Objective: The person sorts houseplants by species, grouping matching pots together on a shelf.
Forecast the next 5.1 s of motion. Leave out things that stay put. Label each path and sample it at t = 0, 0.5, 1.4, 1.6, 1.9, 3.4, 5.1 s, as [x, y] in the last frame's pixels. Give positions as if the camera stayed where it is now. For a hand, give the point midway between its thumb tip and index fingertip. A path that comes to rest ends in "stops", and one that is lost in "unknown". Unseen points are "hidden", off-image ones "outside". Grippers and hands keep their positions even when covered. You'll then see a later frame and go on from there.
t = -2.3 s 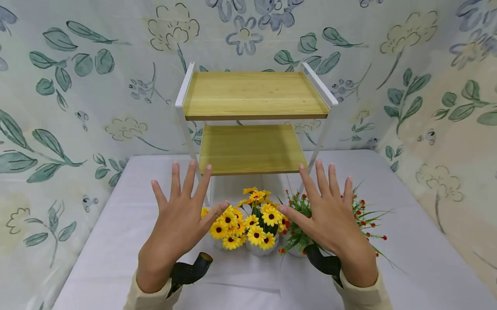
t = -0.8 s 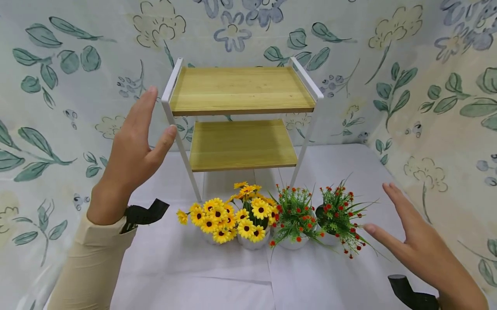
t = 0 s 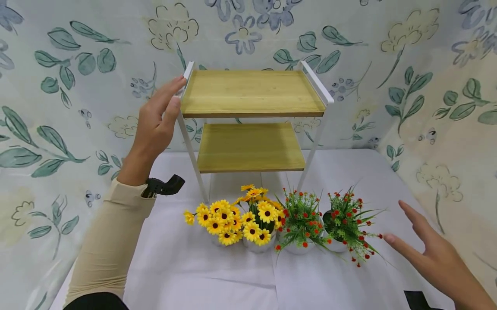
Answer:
red-flowered plant in round white pot: [343, 224] [343, 224] [343, 224] [343, 224] [343, 224] [352, 224] [369, 168]
right hand: [398, 220] [391, 226] [370, 241] [368, 243] [358, 241] [360, 230] [373, 169]

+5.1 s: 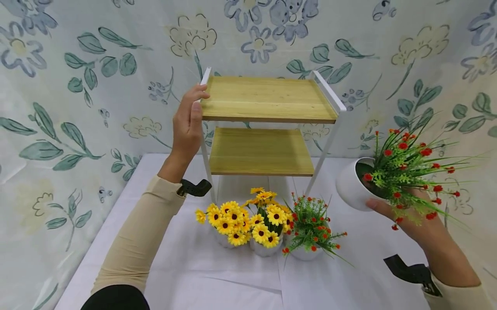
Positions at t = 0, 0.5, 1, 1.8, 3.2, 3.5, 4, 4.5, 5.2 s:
red-flowered plant in round white pot: [382, 175] [374, 143] [363, 101] [281, 67] [234, 63] stops

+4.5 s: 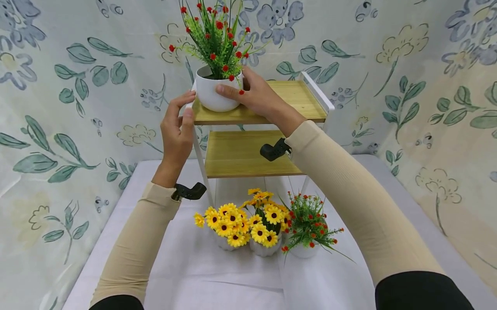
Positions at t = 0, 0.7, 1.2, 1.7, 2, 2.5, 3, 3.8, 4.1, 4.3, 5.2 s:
right hand: [227, 77] [237, 75] [258, 85] [292, 105] [317, 123] [335, 167] [341, 189] [340, 211] [336, 221] [332, 225] [317, 228]

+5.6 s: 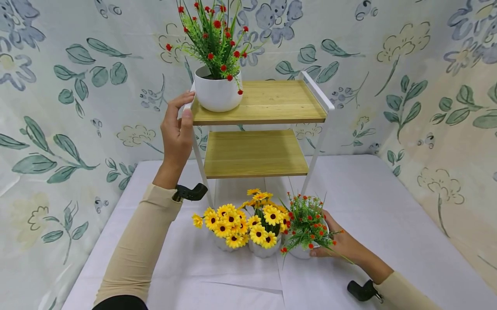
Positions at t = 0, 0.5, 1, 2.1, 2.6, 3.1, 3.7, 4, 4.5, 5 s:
red-flowered plant in ribbed white pot: [306, 228] [305, 229] [307, 226] [326, 220] [334, 206] [344, 188] [354, 157] [363, 135] [363, 91] [338, 60]
right hand: [315, 230] [313, 230] [315, 226] [336, 219] unknown

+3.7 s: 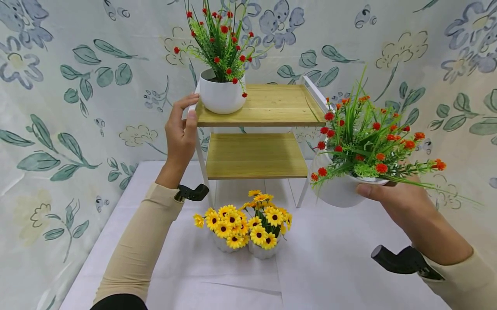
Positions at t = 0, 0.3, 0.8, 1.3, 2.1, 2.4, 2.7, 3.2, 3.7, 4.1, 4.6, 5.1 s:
red-flowered plant in ribbed white pot: [354, 159] [363, 138] [363, 96] [340, 65] [307, 52] [299, 54] [297, 60] [295, 67] [293, 66] stops
right hand: [370, 162] [375, 136] [376, 95] [349, 66] [317, 53] [308, 57] [306, 62] [303, 69] stops

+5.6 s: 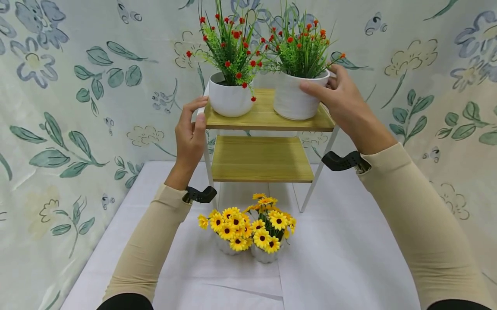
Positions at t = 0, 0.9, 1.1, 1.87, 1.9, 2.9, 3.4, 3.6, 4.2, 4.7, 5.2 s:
right hand: [320, 72] [350, 102] [352, 118] [337, 166] [335, 168] [311, 204] [302, 219] [299, 224] [285, 234] [276, 236] [272, 236]

